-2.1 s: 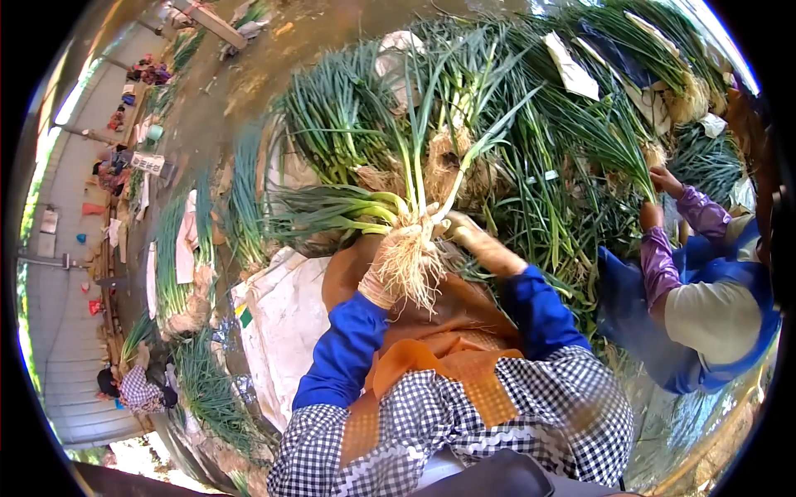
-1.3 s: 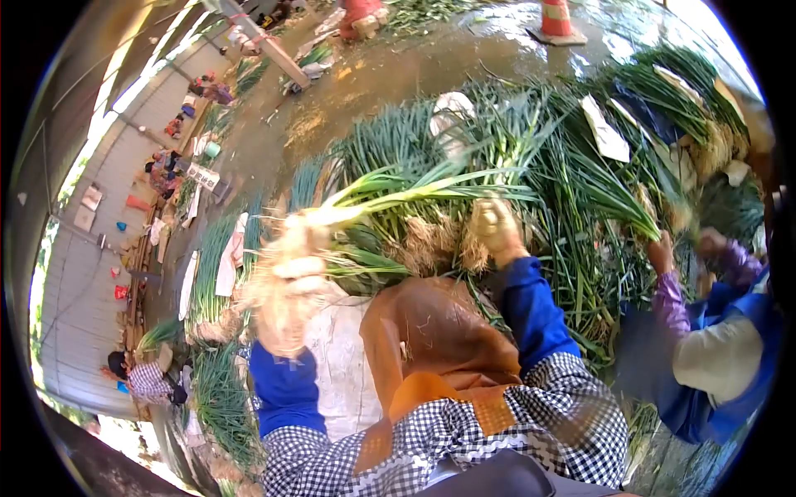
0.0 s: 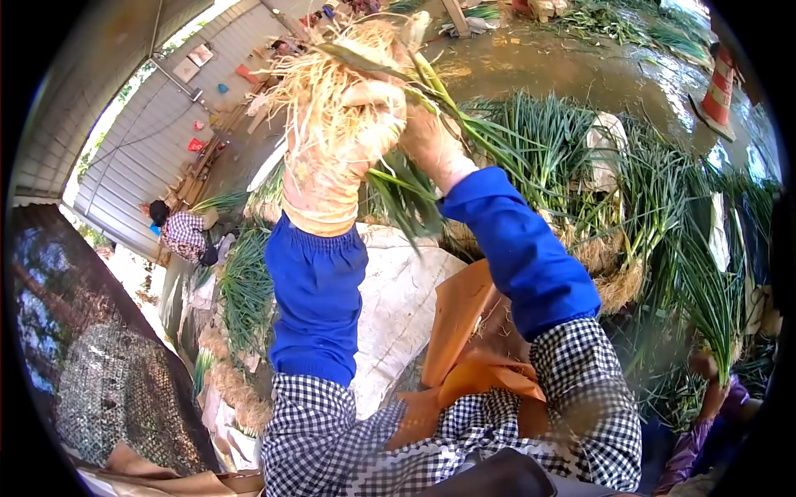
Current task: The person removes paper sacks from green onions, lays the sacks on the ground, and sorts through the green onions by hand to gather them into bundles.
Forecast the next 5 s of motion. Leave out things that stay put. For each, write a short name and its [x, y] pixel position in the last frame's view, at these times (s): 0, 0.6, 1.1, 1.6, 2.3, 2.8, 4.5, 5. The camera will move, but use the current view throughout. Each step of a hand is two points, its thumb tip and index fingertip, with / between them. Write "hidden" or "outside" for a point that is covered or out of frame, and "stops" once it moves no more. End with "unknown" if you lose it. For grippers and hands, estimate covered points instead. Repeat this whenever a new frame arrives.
bunch of green onions: [379, 112] [439, 196] [425, 205] [254, 210] [351, 332] [363, 324] stops
bunch of green onions: hidden hidden hidden hidden hidden [561, 156] [589, 262] [581, 258]
left hand: [367, 81]/[375, 78] [457, 196]/[459, 175] [408, 171]/[430, 160] [255, 215]/[262, 199] [408, 376]/[409, 374] [422, 286]/[423, 276] [565, 299]/[570, 301] [565, 300]/[571, 306]
right hand: [394, 135]/[407, 125] [472, 206]/[469, 197] [588, 271]/[588, 258] [567, 286]/[566, 280] [591, 297]/[593, 294] [564, 189]/[563, 198] [618, 327]/[609, 344] [583, 255]/[579, 259]

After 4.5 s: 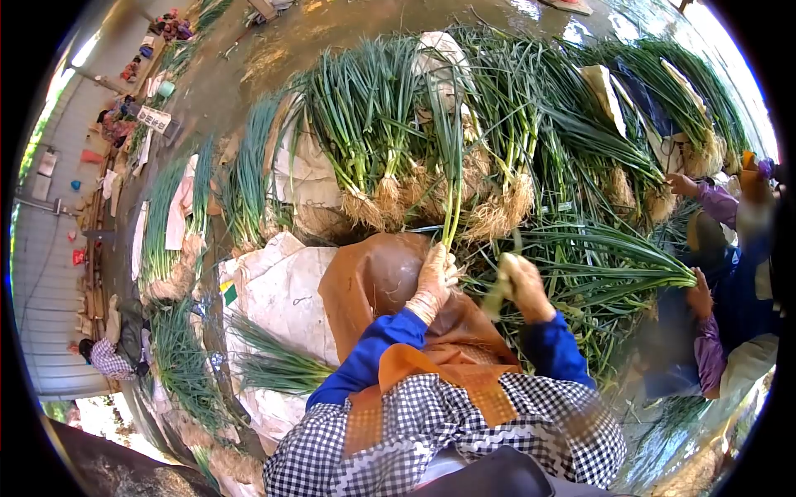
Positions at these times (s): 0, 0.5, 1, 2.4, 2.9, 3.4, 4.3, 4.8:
bunch of green onions: [450, 199] [441, 197] [434, 178] [462, 209] [453, 213] [456, 212] [470, 202] [333, 128]
left hand: [441, 246]/[448, 244] [441, 247]/[453, 248] [430, 233]/[444, 229] [491, 267]/[484, 263] [469, 259]/[470, 257] [465, 264]/[458, 241] [465, 252]/[476, 256] [385, 184]/[394, 182]
right hand: [507, 256]/[506, 275] [442, 193]/[441, 198] [525, 302]/[530, 300] [495, 235]/[492, 227] [527, 323]/[534, 325] [484, 253]/[486, 256] [511, 263]/[513, 253] [503, 185]/[517, 190]

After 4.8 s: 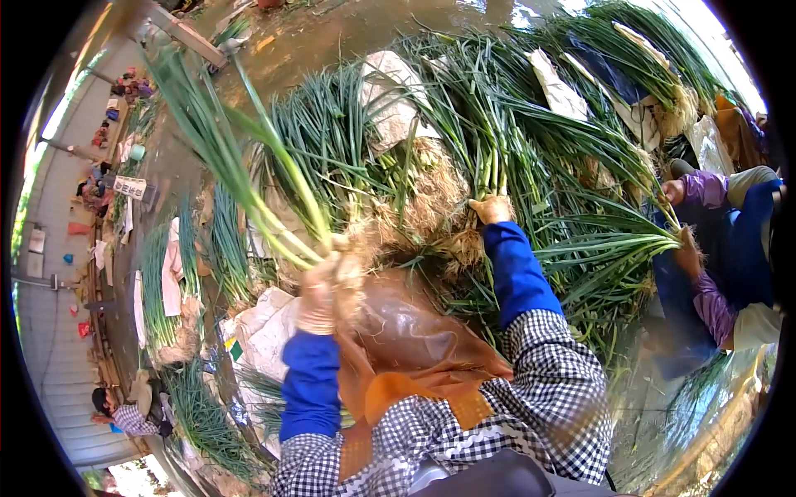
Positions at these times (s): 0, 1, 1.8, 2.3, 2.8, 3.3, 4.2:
bunch of green onions: [274, 205] [436, 250] [432, 247] [430, 260] [421, 255] [423, 260] [405, 261]
left hand: [336, 250]/[345, 244] [474, 296]/[472, 287] [464, 292]/[462, 286] [447, 298]/[462, 300] [437, 295]/[443, 292] [443, 292]/[451, 288] [422, 305]/[436, 290]
right hand: [471, 201]/[487, 202] [488, 319]/[491, 331] [514, 327]/[519, 337] [459, 260]/[444, 238] [503, 339]/[507, 351] [445, 301]/[454, 307] [484, 263]/[479, 271]

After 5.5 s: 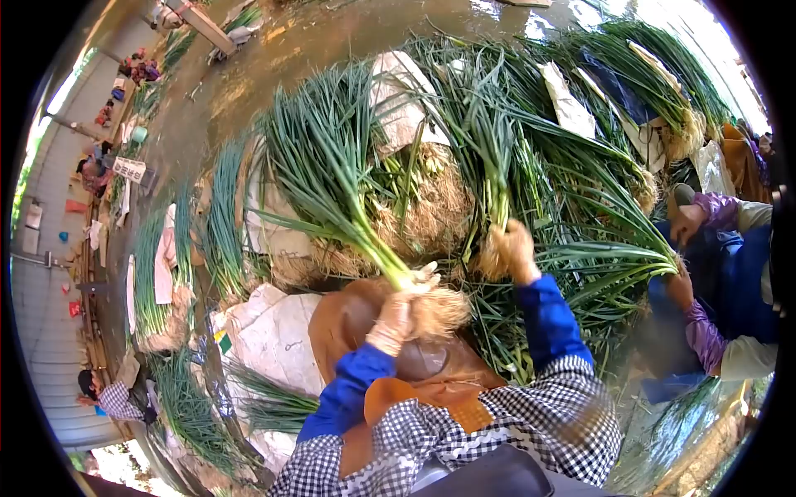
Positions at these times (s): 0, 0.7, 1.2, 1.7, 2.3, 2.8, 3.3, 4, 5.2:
bunch of green onions: [367, 236] [404, 259] [409, 266] [412, 258] [421, 250] [423, 262] [405, 257] [411, 263] [396, 267]
left hand: [427, 288]/[429, 272] [452, 301]/[457, 299] [456, 313]/[467, 307] [471, 312]/[468, 309] [470, 310]/[461, 300] [458, 305]/[462, 302] [453, 305]/[454, 300] [435, 299]/[442, 297] [436, 319]/[438, 302]
right hand: [491, 230]/[493, 227] [527, 323]/[530, 329] [480, 264]/[472, 269] [479, 290]/[488, 300] [457, 263]/[467, 263] [501, 283]/[492, 287] [455, 249]/[460, 260] [459, 289]/[460, 295] [452, 278]/[446, 271]

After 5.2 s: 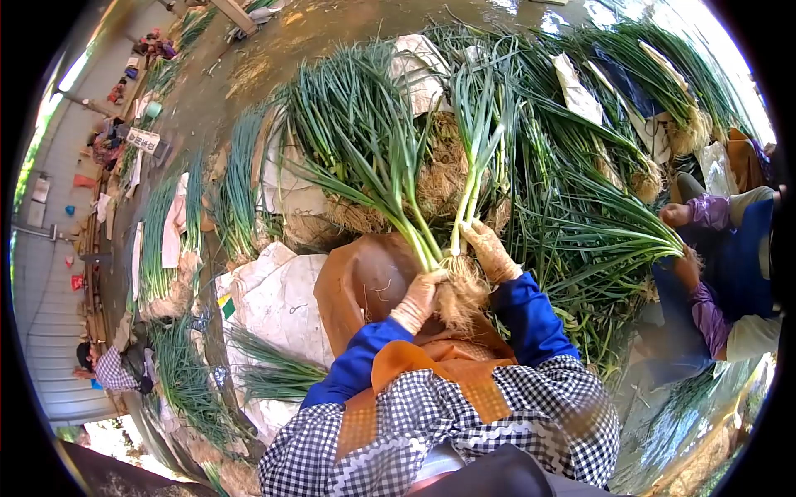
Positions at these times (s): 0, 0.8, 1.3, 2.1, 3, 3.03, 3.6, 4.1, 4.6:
bunch of green onions: [410, 217] [424, 212] [424, 200] [389, 186] [395, 193] [396, 193] [423, 216] [421, 211] [425, 216]
left hand: [446, 271]/[449, 255] [465, 259]/[464, 245] [456, 260]/[463, 245] [427, 251]/[429, 231] [434, 253]/[439, 233] [438, 253]/[442, 234] [476, 275]/[473, 265] [465, 266]/[467, 259] [457, 266]/[462, 261]
right hand: [464, 230]/[458, 225] [473, 235]/[474, 236] [466, 227]/[468, 222] [508, 191]/[518, 193] [502, 204]/[509, 207] [501, 207]/[508, 211] [485, 206]/[495, 215] [520, 262]/[523, 261] [464, 265]/[460, 258]

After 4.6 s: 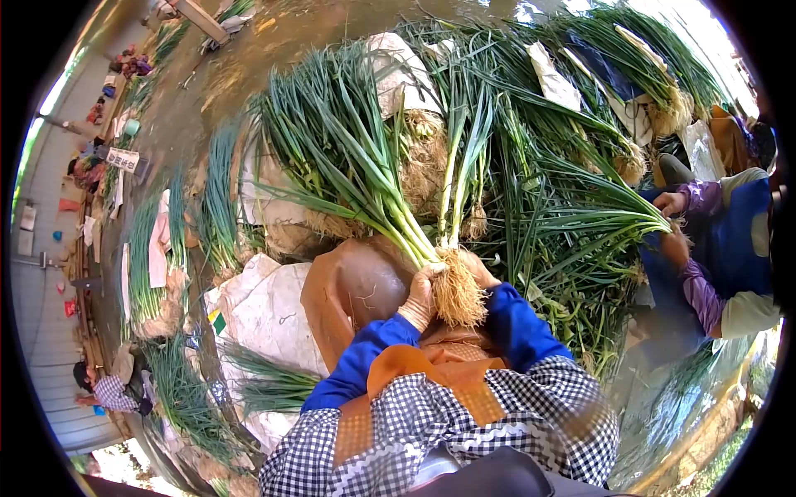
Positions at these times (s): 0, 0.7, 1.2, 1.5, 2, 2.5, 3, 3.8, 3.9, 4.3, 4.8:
bunch of green onions: [404, 217] [397, 215] [398, 214] [398, 214] [395, 215] [398, 214] [386, 220] [348, 191] [348, 189] [393, 212] [387, 218]
left hand: [440, 266]/[445, 259] [451, 269]/[453, 262] [443, 272]/[450, 260] [445, 268]/[450, 259] [438, 271]/[444, 257] [450, 269]/[451, 254] [427, 267]/[431, 248] [371, 258]/[384, 215] [376, 244]/[385, 215] [440, 267]/[450, 257] [426, 267]/[439, 253]
right hand: [448, 264]/[443, 257] [491, 197]/[480, 208] [456, 186]/[440, 188] [454, 217]/[442, 220] [475, 293]/[477, 291] [452, 243]/[455, 238] [509, 226]/[502, 231] [473, 188]/[477, 186] [481, 177]/[483, 179] [464, 222]/[465, 224] [490, 263]/[490, 263]

